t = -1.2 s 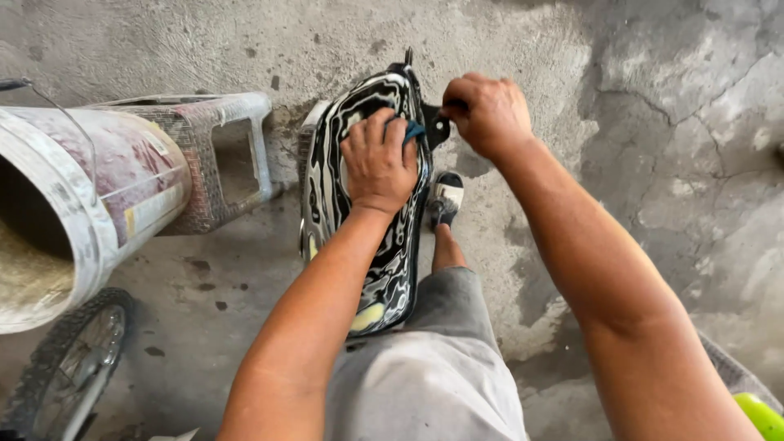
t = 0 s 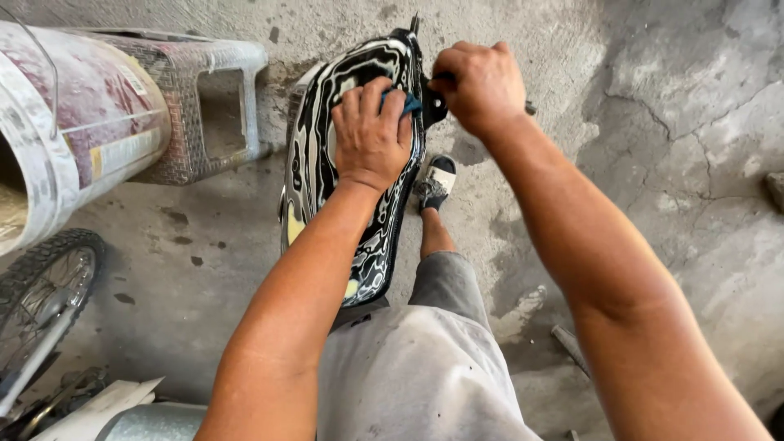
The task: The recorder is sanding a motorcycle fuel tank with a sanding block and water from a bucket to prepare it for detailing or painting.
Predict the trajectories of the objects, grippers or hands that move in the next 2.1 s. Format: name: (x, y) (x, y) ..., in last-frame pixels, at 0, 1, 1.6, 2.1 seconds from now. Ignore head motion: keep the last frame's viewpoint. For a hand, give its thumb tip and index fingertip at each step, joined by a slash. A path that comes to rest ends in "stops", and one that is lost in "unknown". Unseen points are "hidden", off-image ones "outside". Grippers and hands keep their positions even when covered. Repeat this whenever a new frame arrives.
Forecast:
dark slim hand tool: (446, 82) (453, 87) (466, 85) (437, 100)
right hand: (431, 82)/(442, 82) (437, 89)/(449, 87) (449, 96)/(459, 93) (436, 103)/(436, 99)

